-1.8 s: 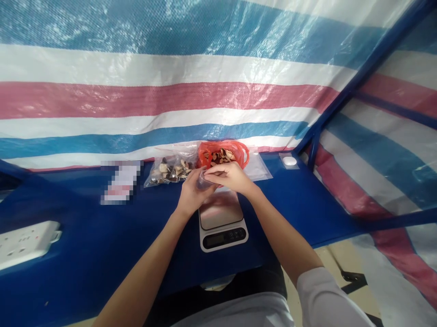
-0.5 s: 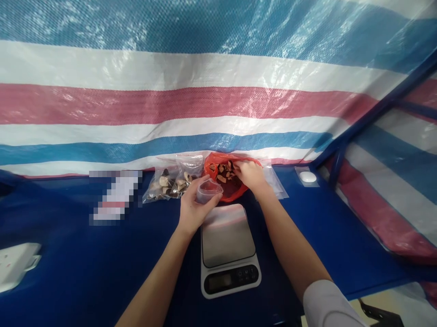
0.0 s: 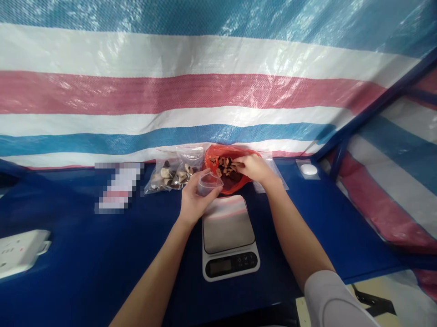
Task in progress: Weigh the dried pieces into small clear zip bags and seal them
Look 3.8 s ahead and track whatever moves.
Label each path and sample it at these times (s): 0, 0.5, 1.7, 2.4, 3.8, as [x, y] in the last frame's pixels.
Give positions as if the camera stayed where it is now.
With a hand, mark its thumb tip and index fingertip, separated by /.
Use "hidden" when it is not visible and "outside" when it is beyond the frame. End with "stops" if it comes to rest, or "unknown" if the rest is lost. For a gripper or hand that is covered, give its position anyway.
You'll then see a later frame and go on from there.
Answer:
small clear zip bag: [209, 185] [208, 187] [212, 188] [207, 191] [197, 186]
large pale dried slice: hidden [234, 166] [213, 178] [205, 187] hidden
left hand: [221, 187]/[211, 170] [220, 189]/[211, 171] [224, 190]/[216, 177] [223, 192]/[213, 172] [210, 186]/[200, 170]
right hand: [235, 165]/[230, 164] [237, 165]/[230, 163] [217, 178]/[210, 171] [210, 187]/[201, 183] [234, 173]/[229, 170]

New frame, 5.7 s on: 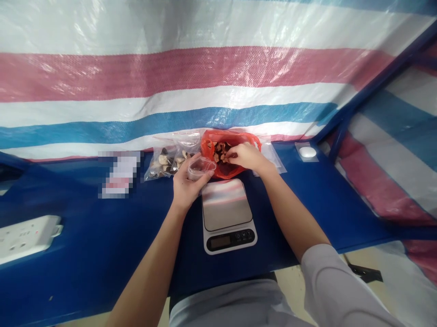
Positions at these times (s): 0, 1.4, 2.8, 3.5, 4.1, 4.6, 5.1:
small clear zip bag: [201, 170] [203, 178] [202, 170] [202, 171] [205, 174] [202, 177] [199, 177]
small pale dried slice: hidden hidden hidden [232, 154] [211, 162] [204, 173] hidden
left hand: [213, 172]/[201, 155] [220, 182]/[205, 154] [212, 173]/[199, 153] [213, 173]/[200, 154] [216, 176]/[204, 154] stops
right hand: [229, 159]/[224, 158] [206, 176]/[199, 177] [234, 159]/[229, 158] [232, 152]/[231, 152] [218, 158]/[211, 159] [209, 170]/[201, 179] [207, 171]/[197, 175]

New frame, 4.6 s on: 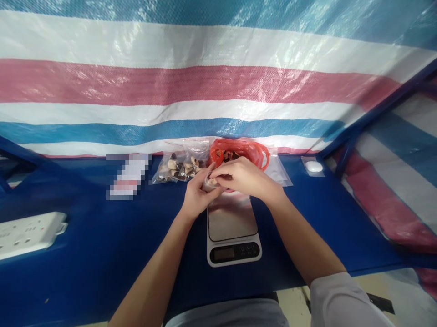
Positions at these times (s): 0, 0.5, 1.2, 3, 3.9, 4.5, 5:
small clear zip bag: [210, 184] [208, 184] [207, 188] [205, 190] [230, 204] [235, 204] [233, 198]
left hand: [226, 187]/[217, 164] [224, 186]/[213, 161] [206, 180]/[206, 162] [217, 198]/[204, 167] [224, 213]/[223, 185] [224, 212]/[224, 188] [199, 206]/[198, 190]

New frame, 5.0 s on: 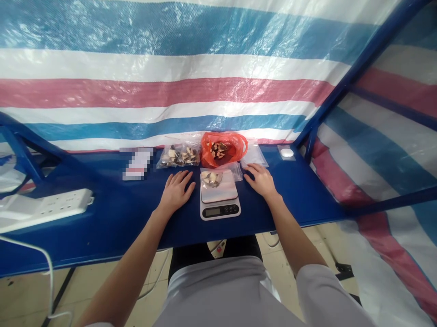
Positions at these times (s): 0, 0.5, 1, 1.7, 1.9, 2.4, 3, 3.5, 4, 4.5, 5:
left hand: [193, 183]/[192, 173] [196, 185]/[194, 172] [195, 185]/[194, 173] [195, 183]/[193, 171] [194, 180]/[194, 170] [210, 180]/[213, 171] [216, 163]/[218, 158] [216, 156]/[215, 156] [210, 156]/[208, 157] [205, 158]/[205, 160] [204, 158]/[203, 161]

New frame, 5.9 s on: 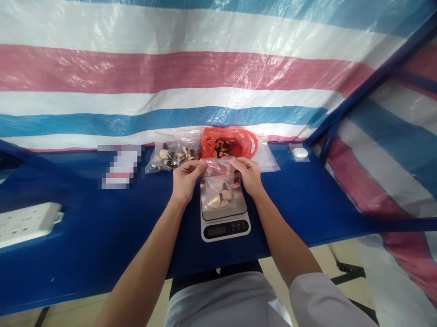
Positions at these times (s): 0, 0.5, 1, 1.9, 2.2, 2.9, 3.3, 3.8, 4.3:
left hand: [206, 164]/[203, 165] [208, 166]/[207, 166] [207, 167]/[205, 168] [211, 169]/[207, 173] [214, 170]/[213, 167] [215, 171]/[213, 170] stops
right hand: [230, 160]/[230, 166] [228, 163]/[228, 167] [227, 163]/[226, 166] [223, 167]/[223, 168] stops

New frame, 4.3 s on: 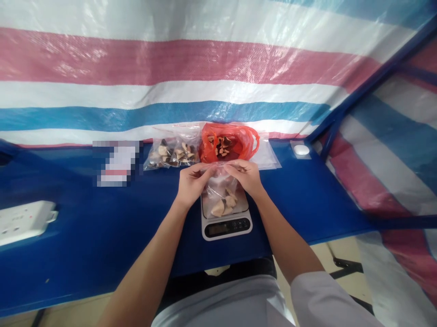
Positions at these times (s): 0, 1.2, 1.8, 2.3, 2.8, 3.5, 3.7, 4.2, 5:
small clear zip bag: [221, 191] [223, 190] [222, 187] [221, 186] [208, 183] [150, 135] [156, 135] [162, 139] [165, 143]
left hand: [217, 168]/[216, 170] [216, 167]/[215, 168] [212, 164]/[211, 167] [209, 163]/[208, 165] [200, 160]/[201, 164] [143, 154]/[141, 143] [159, 159]/[161, 144] [164, 157]/[168, 144] [163, 156]/[167, 142]
right hand: [224, 167]/[223, 166] [224, 167]/[222, 167] [228, 163]/[227, 164] [228, 162]/[226, 162] [216, 170]/[214, 166] [163, 130]/[161, 129] [164, 129]/[161, 131] [171, 141]/[168, 133] [175, 156]/[169, 143]

